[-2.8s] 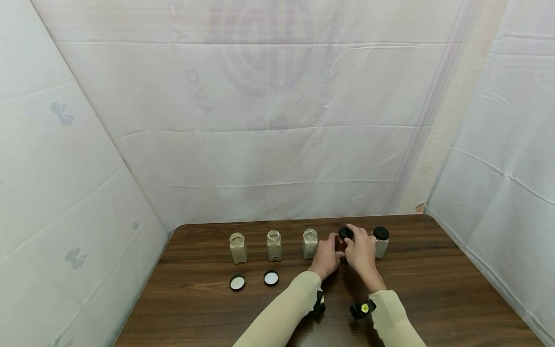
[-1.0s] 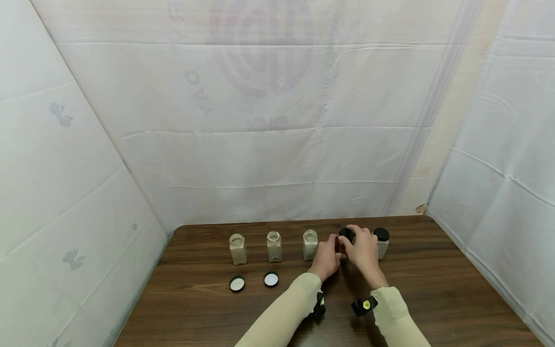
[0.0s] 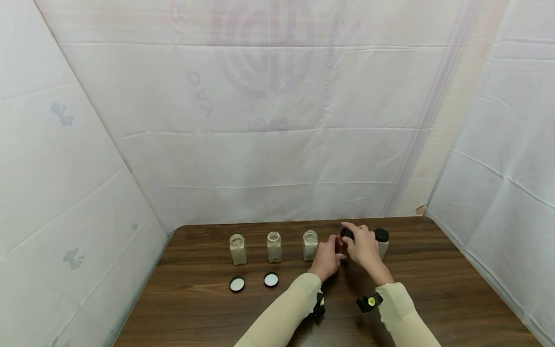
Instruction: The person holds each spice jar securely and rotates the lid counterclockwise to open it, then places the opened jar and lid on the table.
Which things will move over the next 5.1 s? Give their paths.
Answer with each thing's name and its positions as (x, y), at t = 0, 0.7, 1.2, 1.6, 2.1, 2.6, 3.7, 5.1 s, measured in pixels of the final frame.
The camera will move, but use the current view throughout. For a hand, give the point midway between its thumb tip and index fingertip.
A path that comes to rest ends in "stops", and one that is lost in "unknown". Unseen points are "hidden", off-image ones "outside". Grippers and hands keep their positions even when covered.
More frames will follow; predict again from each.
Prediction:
black jar lid with white lining: (347, 233) (354, 234) (362, 237) (364, 241) (367, 246) (367, 249) (364, 254) (355, 267)
right hand: (338, 230) (345, 232) (351, 234) (355, 241) (358, 245) (359, 248) (356, 255) (347, 268)

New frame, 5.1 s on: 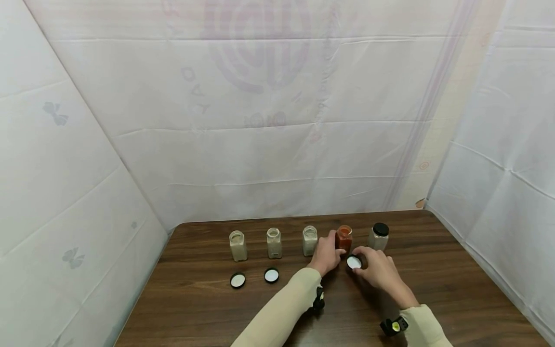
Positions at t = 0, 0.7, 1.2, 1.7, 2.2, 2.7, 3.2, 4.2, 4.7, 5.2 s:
black jar lid with white lining: (355, 262) (347, 269) (345, 272) stops
left hand: (335, 243) (335, 244) (335, 244) (335, 243) (335, 244) (335, 244) (335, 245) (336, 239) (337, 236) (342, 230)
right hand: (347, 263) (341, 269) (338, 273) (337, 273) (337, 273) (337, 274) (336, 274) (346, 265) (346, 263) (351, 256)

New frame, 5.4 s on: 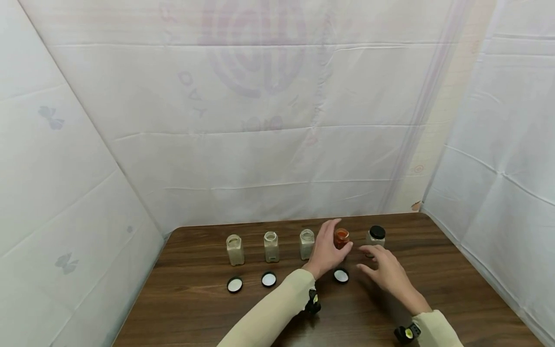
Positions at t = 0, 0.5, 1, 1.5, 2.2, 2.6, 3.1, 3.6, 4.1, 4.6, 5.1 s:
left hand: (341, 231) (350, 230) (357, 232) (367, 237) stops
right hand: (353, 258) (364, 253) (375, 248) (384, 242) (381, 235) (379, 233) (377, 233) (374, 232) (371, 231) stops

